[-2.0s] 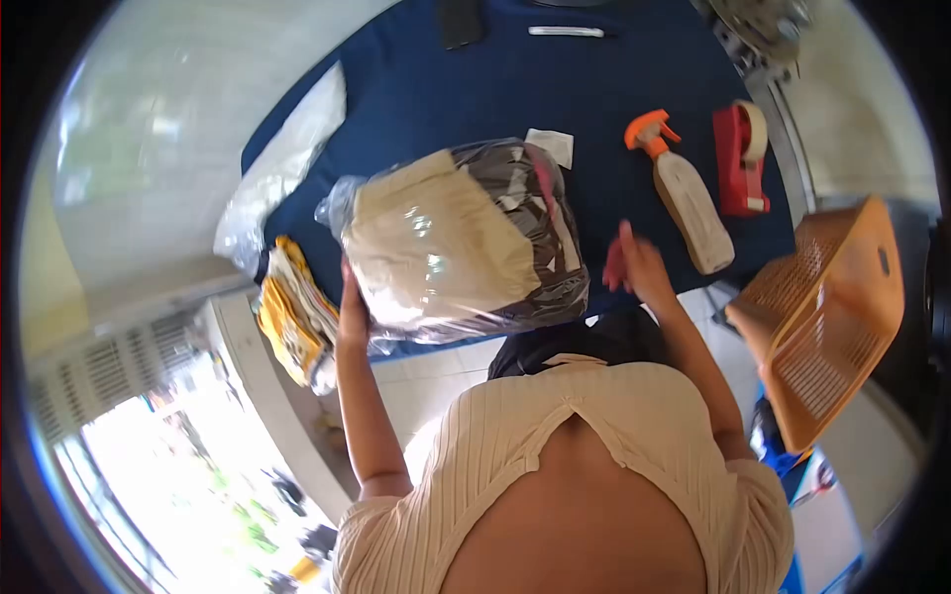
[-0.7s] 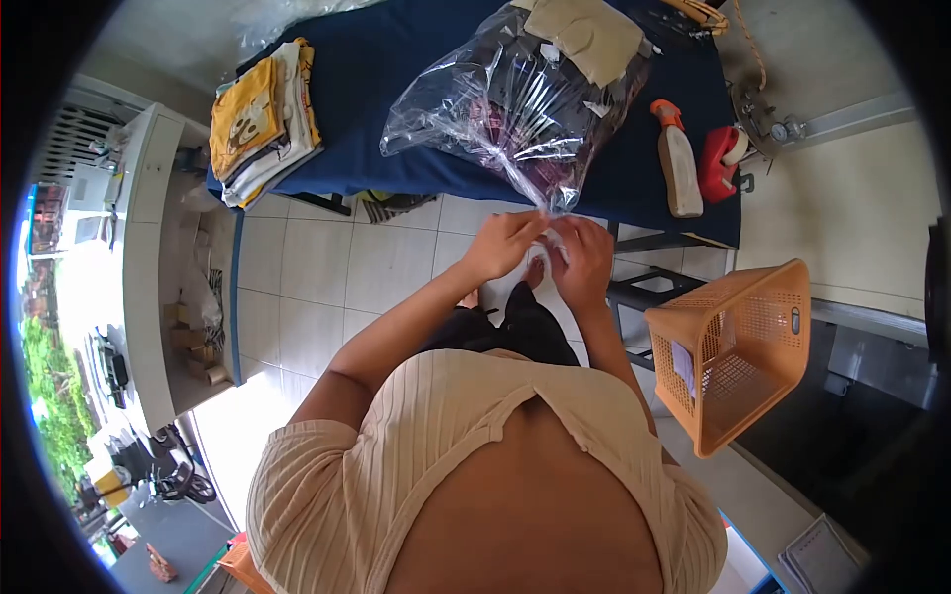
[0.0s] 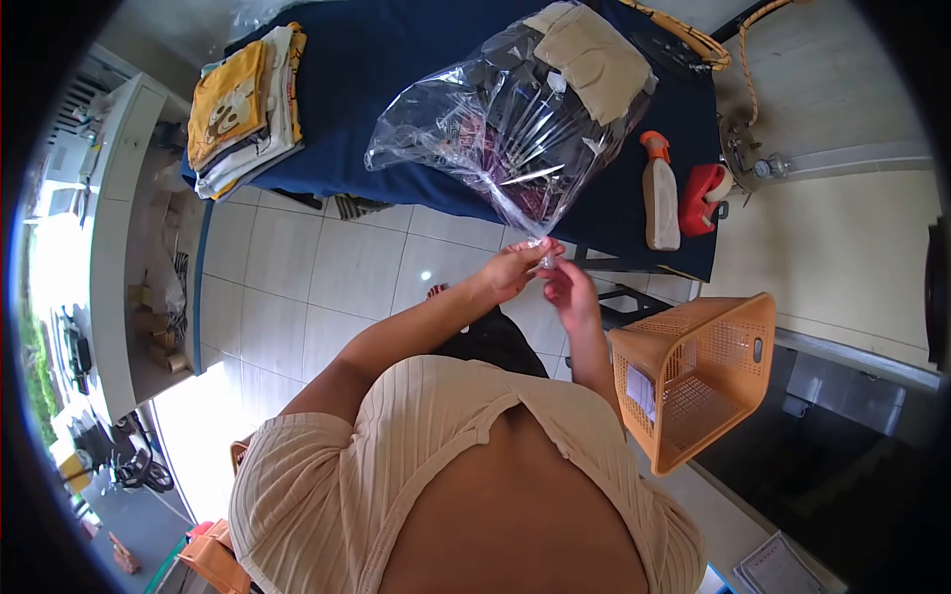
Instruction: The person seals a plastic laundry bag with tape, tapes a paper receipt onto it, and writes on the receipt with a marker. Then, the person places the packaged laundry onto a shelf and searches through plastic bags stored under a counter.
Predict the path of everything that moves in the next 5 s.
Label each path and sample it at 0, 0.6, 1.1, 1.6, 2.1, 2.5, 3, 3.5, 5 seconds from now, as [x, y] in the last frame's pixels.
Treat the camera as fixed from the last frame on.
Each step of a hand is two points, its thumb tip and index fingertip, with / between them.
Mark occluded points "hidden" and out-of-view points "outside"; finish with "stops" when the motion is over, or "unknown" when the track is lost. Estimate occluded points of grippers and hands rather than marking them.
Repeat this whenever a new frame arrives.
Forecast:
clear plastic bag of folded laundry: [529, 113] [525, 117] [530, 120] [531, 125] [537, 128] stops
left hand: [546, 238]/[557, 244] [548, 269]/[554, 262] [539, 238]/[565, 238] [560, 240]/[583, 229] [568, 233]/[575, 234] [569, 237]/[573, 236] [588, 238]/[598, 224] [595, 238]/[600, 226] [609, 239]/[606, 228]
right hand: [561, 260]/[550, 262] [546, 226]/[556, 237] [561, 245]/[557, 238] [571, 242]/[570, 249] [601, 241]/[601, 223] [585, 242]/[576, 232] [606, 223]/[601, 225] [610, 233]/[605, 235] [612, 240]/[609, 246]

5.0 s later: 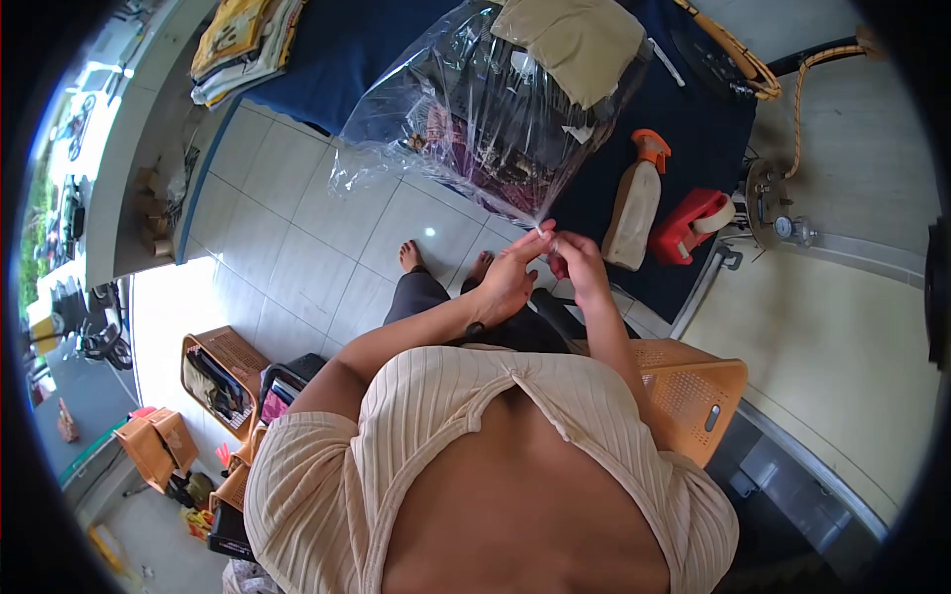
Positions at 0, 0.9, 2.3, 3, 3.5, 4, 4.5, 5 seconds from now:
clear plastic bag of folded laundry: [502, 98] [533, 81] [557, 93] [567, 89] [571, 91] [573, 92] [571, 96] [561, 97]
strip of clear tape: hidden hidden [688, 244] [673, 267] [666, 269] [654, 269] [618, 215] [582, 181]
left hand: [543, 235]/[550, 222] [564, 230]/[571, 218] [607, 194]/[575, 182] [622, 189]/[585, 173] [622, 188]/[585, 170] [627, 188]/[591, 171] [636, 189]/[605, 190] [635, 194]/[596, 177]
right hand: [552, 237]/[546, 244] [578, 190]/[588, 177] [696, 249]/[688, 257] [673, 274]/[666, 275] [669, 277]/[661, 275] [656, 270]/[653, 267] [625, 220]/[620, 225] [582, 183]/[590, 184]

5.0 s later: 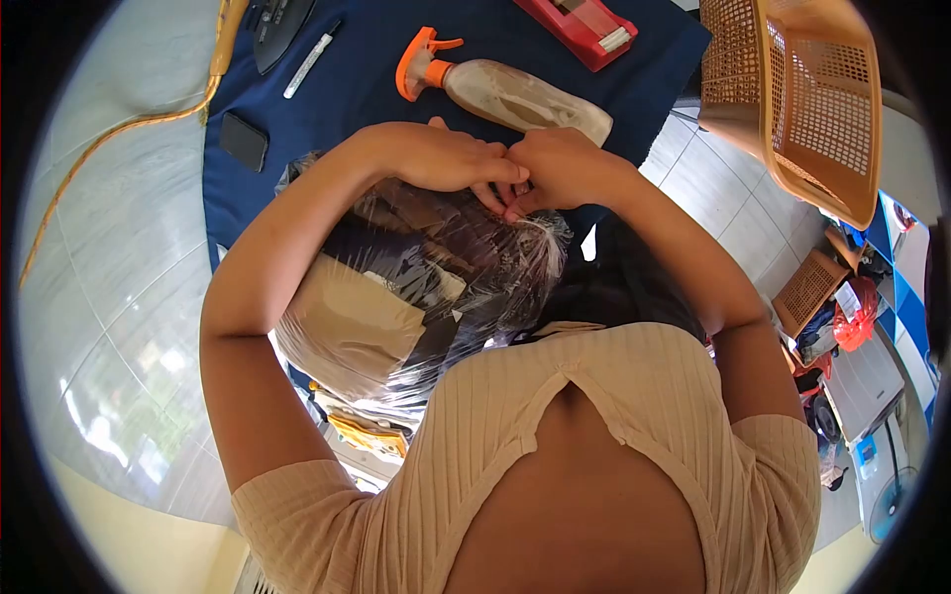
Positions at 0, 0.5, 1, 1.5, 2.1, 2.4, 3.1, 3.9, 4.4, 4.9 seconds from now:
clear plastic bag of folded laundry: [416, 288] [410, 291] [412, 289] [412, 277] [365, 247] [355, 250] [358, 243] [364, 239] [363, 242] [363, 234]
left hand: [524, 168]/[504, 188] [518, 195]/[499, 151] [515, 184]/[505, 173] [235, 341]/[230, 324] [470, 317]/[487, 285] [498, 264]/[503, 237] [517, 264]/[524, 261] [517, 269]/[532, 240] [507, 275]/[499, 276] [495, 279]/[508, 251]
right hand: [517, 215]/[516, 195] [521, 222]/[516, 187] [520, 263]/[505, 203] [569, 214]/[557, 207] [494, 174]/[494, 145] [520, 309]/[520, 237] [550, 232]/[551, 243] [536, 271]/[534, 256] [518, 254]/[508, 270] [516, 268]/[527, 249]

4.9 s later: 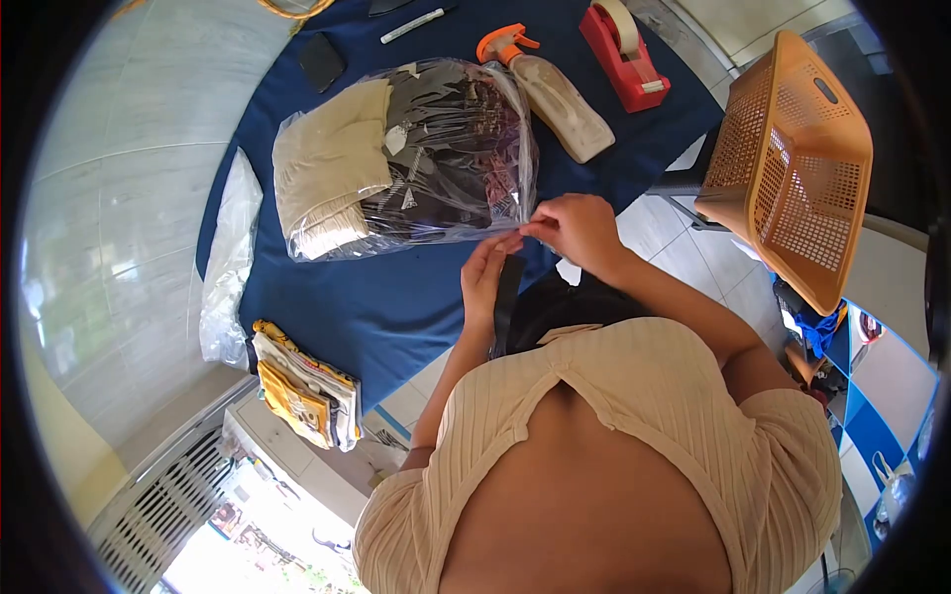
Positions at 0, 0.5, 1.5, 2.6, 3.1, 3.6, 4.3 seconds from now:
left hand: [501, 245]/[517, 229] [525, 236]/[535, 221] [510, 234]/[523, 216] [526, 231]/[521, 217] [473, 225]/[473, 225] [482, 234]/[473, 229] [504, 250]/[494, 235]
right hand: [528, 232]/[541, 220] [549, 274]/[530, 251] [547, 234]/[548, 226] [541, 212]/[533, 205] [517, 211]/[519, 208] [522, 219]/[524, 216] [519, 251]/[517, 251]

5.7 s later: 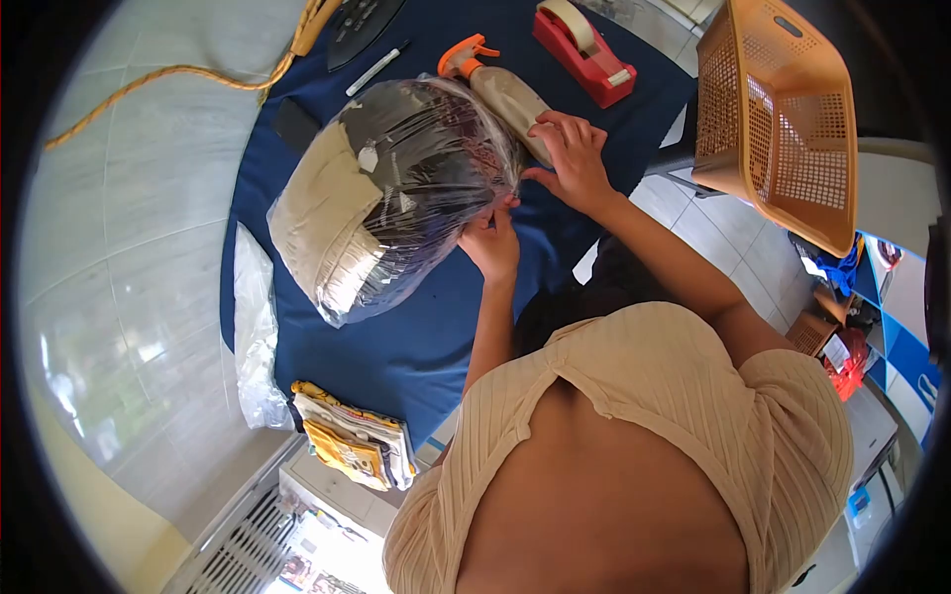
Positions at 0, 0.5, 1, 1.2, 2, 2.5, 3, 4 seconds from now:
clear plastic bag of folded laundry: [397, 193] [401, 191] [406, 191] [405, 194] [402, 197] [398, 197] [399, 195] [375, 174]
left hand: [502, 197]/[505, 192] [514, 203]/[514, 198] [515, 221]/[525, 219] [519, 230]/[529, 230] [518, 251]/[530, 243] [470, 242]/[470, 240] [477, 251]/[482, 253] [467, 193]/[458, 198]
right hand: [528, 171]/[532, 131] [549, 205]/[546, 188] [537, 215]/[533, 204] [534, 228]/[544, 212] [545, 257]/[532, 252] [517, 233]/[513, 225] [501, 230]/[516, 214] [611, 58]/[616, 63]

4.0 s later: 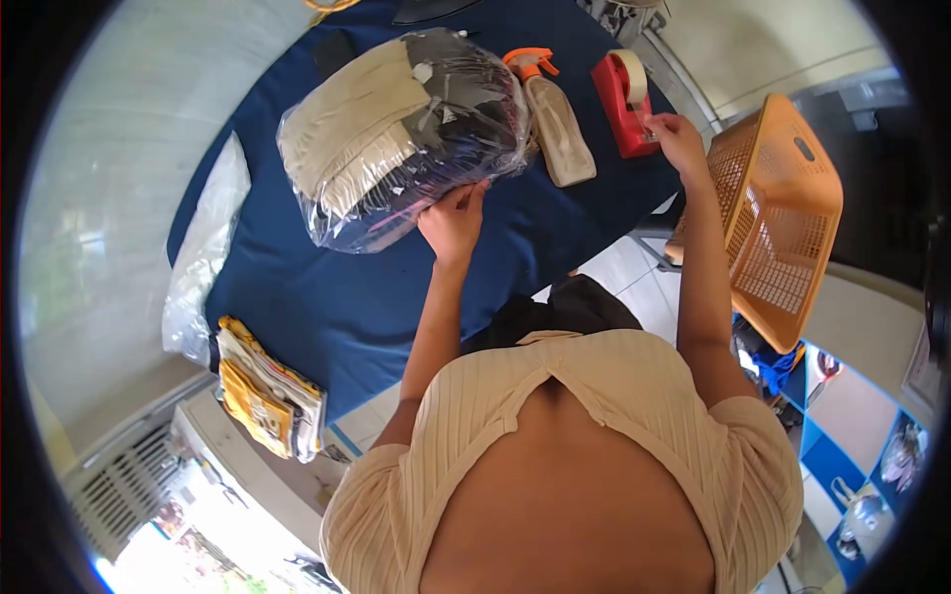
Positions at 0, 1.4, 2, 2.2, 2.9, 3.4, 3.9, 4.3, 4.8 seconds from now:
strip of clear tape: [643, 114] [658, 155] [501, 165] [495, 168] [497, 173] hidden hidden hidden hidden
strip of clear tape: hidden hidden hidden hidden hidden hidden [652, 153] [657, 153] [644, 175]
right hand: [648, 115]/[649, 121] [650, 161]/[648, 162] [498, 154]/[506, 170] [490, 160]/[509, 178] [503, 174]/[511, 191] [631, 145]/[636, 146] [655, 156]/[651, 159] [661, 168]/[653, 167] [645, 184]/[639, 184]

